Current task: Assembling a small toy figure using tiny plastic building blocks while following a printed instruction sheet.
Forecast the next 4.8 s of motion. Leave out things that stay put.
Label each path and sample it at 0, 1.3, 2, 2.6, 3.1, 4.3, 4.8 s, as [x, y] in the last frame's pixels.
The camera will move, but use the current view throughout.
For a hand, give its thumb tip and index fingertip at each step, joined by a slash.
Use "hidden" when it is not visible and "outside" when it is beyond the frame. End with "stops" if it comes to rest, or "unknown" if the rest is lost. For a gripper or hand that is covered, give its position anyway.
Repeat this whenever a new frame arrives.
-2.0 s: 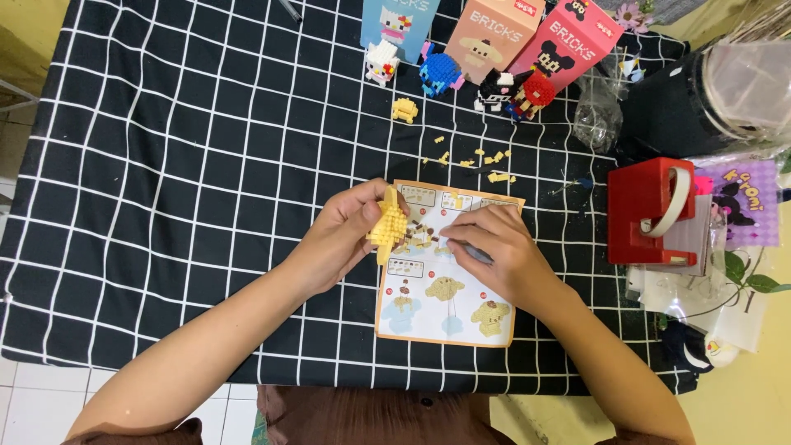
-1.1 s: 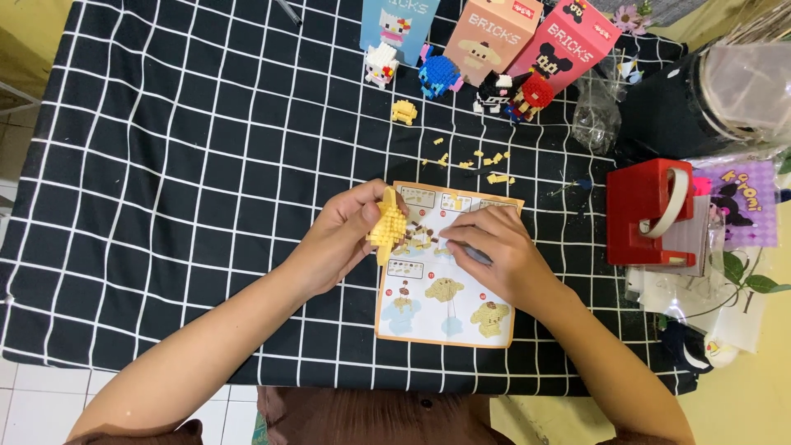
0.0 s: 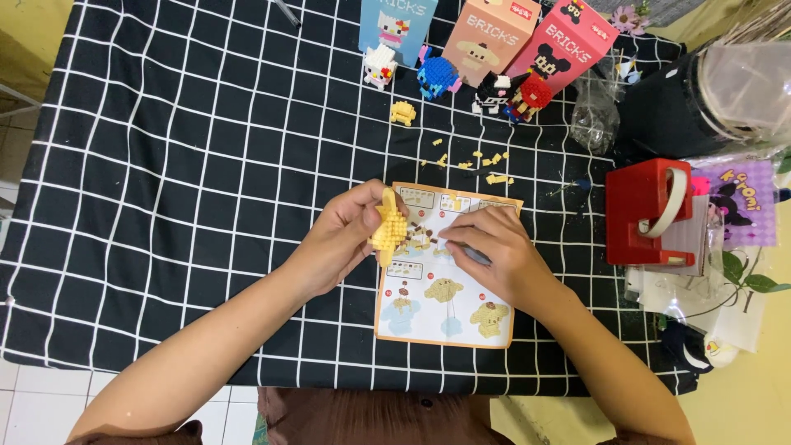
yellow brick figure: [389, 229] [417, 206] [406, 198] [425, 227] [425, 224] [423, 222] [421, 219]
black brick separator tool: [476, 255] hidden hidden [466, 235] [450, 233] stops
left hand: [374, 206]/[403, 217] [409, 214]/[425, 186] [405, 218]/[411, 176] [417, 244]/[429, 217] [419, 241]/[433, 209] [419, 238]/[430, 207] [421, 237]/[428, 203]
right hand: [450, 244]/[444, 240] [522, 180]/[514, 177] [478, 182]/[468, 175] [461, 245]/[453, 227] [447, 240]/[441, 227] stops

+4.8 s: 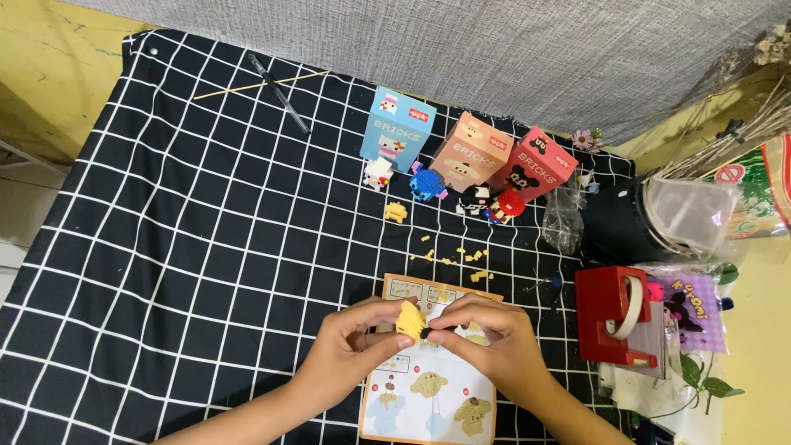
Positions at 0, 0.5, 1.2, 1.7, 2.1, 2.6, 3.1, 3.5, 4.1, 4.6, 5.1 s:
yellow brick figure: [410, 323] [410, 322] [414, 331] [397, 325] [400, 340] [398, 344] [398, 334] [391, 321] [404, 331] [411, 341] [412, 341]
black brick separator tool: [436, 331] [440, 335] [431, 346] [434, 334] [434, 336] [425, 345] [421, 338] [411, 327] [437, 336] [440, 347] [433, 350]
left hand: [409, 341]/[417, 308] [409, 341]/[411, 307] [410, 350]/[421, 316] [404, 344]/[401, 296] [415, 373]/[398, 325] [407, 359]/[401, 328] [403, 348]/[404, 311] [400, 334]/[395, 296] [403, 346]/[415, 299] [408, 356]/[427, 317] [407, 359]/[426, 330]
right hand: [429, 339]/[428, 325] [442, 340]/[436, 330] [432, 352]/[430, 336] [440, 341]/[436, 329] [435, 351]/[434, 334] [425, 366]/[427, 346] [427, 371]/[422, 338] [419, 342]/[411, 323] [447, 350]/[442, 332] [446, 356]/[444, 350] [439, 361]/[441, 353]

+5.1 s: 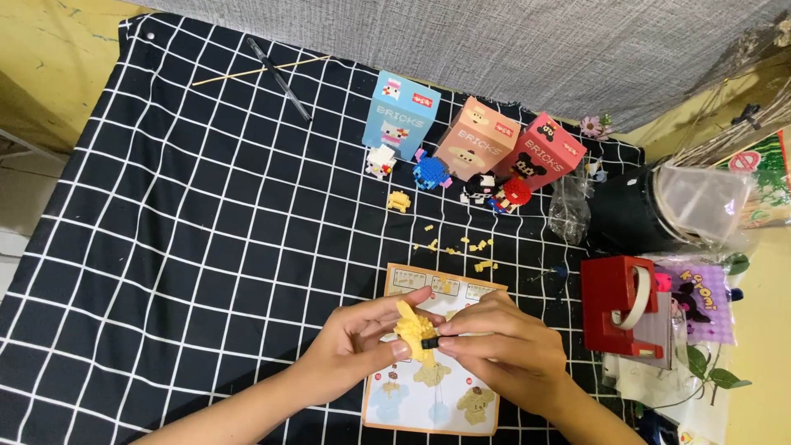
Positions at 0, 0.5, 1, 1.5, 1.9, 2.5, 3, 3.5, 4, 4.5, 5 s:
yellow brick figure: [415, 331] [419, 318] [419, 318] [419, 320] [414, 311] [409, 307] [416, 318] [418, 314] [409, 300] [395, 283] [372, 262]
black brick separator tool: [436, 341] [441, 330] [440, 332] [435, 332] [430, 322] [427, 318] [433, 328] [440, 323] [445, 327] [448, 330] [451, 332]
tiny yellow brick: hidden hidden hidden hidden hidden hidden hidden hidden hidden [444, 302] [443, 320]
left hand: [409, 350]/[429, 320] [413, 337]/[432, 289] [411, 336]/[430, 290] [413, 338]/[430, 298] [409, 329]/[422, 291] [405, 324]/[415, 284] [412, 337]/[428, 294] [414, 330]/[428, 301] [407, 319]/[414, 286] [397, 297]/[397, 265] [373, 277]/[371, 245]
right hand: [442, 352]/[444, 344] [448, 342]/[441, 325] [447, 344]/[440, 329] [440, 344]/[436, 324] [435, 332]/[435, 317] [434, 324]/[435, 314] [438, 341]/[434, 322] [446, 332]/[440, 317] [422, 323]/[425, 300] [446, 307]/[444, 299] [458, 350]/[441, 338]

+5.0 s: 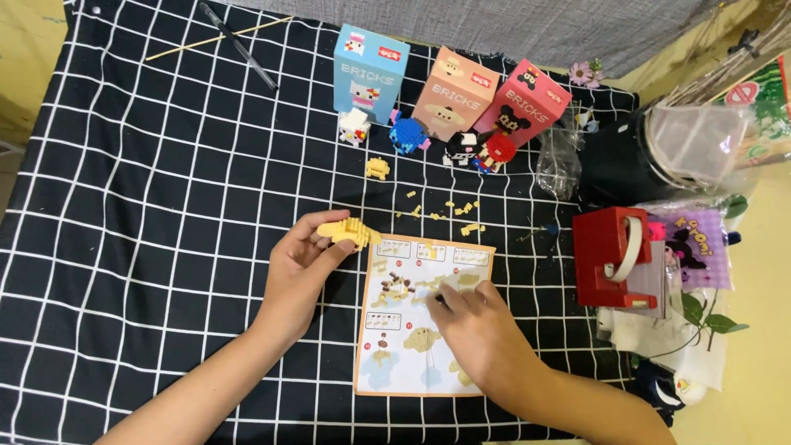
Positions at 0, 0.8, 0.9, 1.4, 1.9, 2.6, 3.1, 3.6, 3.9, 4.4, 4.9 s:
yellow brick figure: [350, 232] [366, 242] [367, 242] [374, 248] [373, 248] [374, 252] [377, 254] [381, 261] stops
tiny yellow brick: [427, 286] [430, 310] [430, 310] [430, 310] [430, 310] [430, 310] [430, 310] [430, 310] [430, 310] hidden hidden
left hand: [351, 247]/[348, 215] [374, 263]/[369, 223] [376, 263]/[369, 224] [377, 267]/[376, 229] [378, 270]/[379, 232] [372, 269]/[377, 237] [376, 270]/[382, 240] [384, 283]/[386, 247] stops
right hand: [448, 315]/[430, 304] [439, 292]/[431, 294] [437, 294]/[430, 295] [422, 313]/[417, 314] [429, 334]/[429, 336] [434, 402]/[402, 371] [432, 400]/[405, 370] [473, 219]/[468, 217] [444, 256]/[439, 258] [409, 292]/[414, 295] [415, 296]/[418, 300]

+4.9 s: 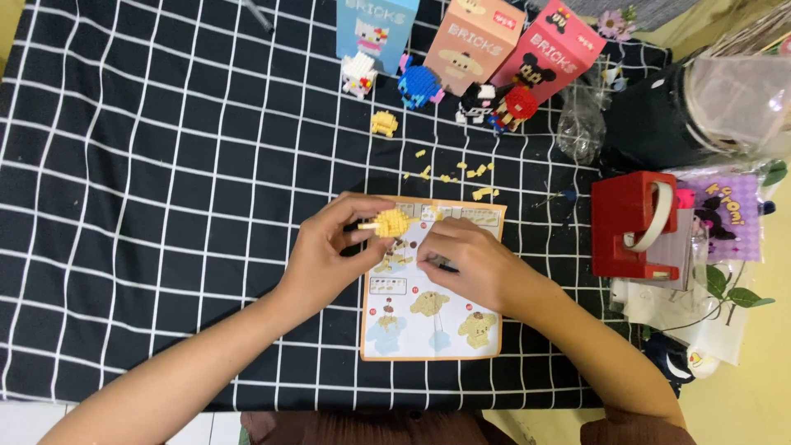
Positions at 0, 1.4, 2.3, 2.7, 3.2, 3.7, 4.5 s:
yellow brick figure: [391, 224] [391, 227] [403, 254] [415, 266] [420, 274] [412, 247] [419, 260]
left hand: [393, 244]/[393, 207] [392, 247]/[395, 207] [405, 268]/[415, 238] [402, 278]/[426, 255] [403, 286]/[432, 263] [407, 271]/[408, 230] [412, 283]/[409, 256]
right hand: [423, 261]/[425, 266] [421, 263]/[420, 265] [423, 257]/[420, 266] [426, 275]/[434, 236] [425, 289]/[428, 241] [418, 268]/[415, 229] [421, 281]/[411, 254]

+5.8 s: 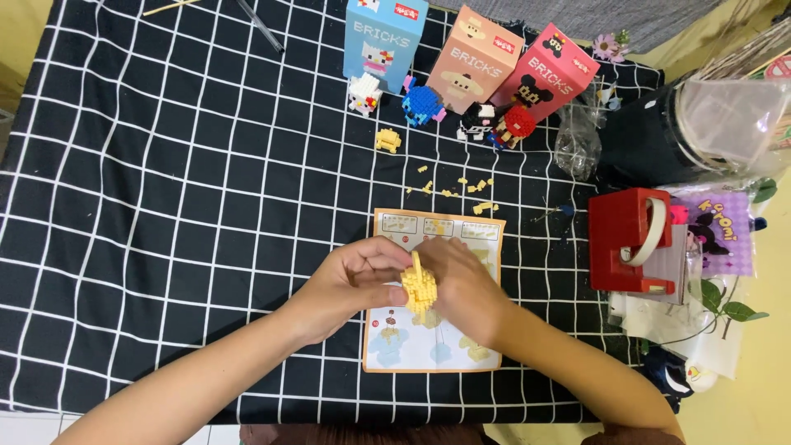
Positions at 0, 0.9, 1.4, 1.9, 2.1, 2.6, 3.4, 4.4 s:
yellow brick figure: [419, 288] [414, 267] [413, 267] [413, 262] [413, 263] [415, 269] [413, 266] [414, 273]
left hand: [408, 298]/[415, 266] [411, 292]/[407, 261] [410, 286]/[411, 260] [408, 280]/[409, 255] [408, 283]/[408, 257] [412, 291]/[409, 264] [408, 284]/[406, 264] [413, 294]/[412, 268]
right hand: [416, 285]/[410, 273] [438, 291]/[424, 281] [430, 293]/[418, 279] [429, 288]/[417, 276] [426, 289]/[420, 276] [442, 288]/[429, 277] [437, 299]/[424, 277] [420, 293]/[418, 279]

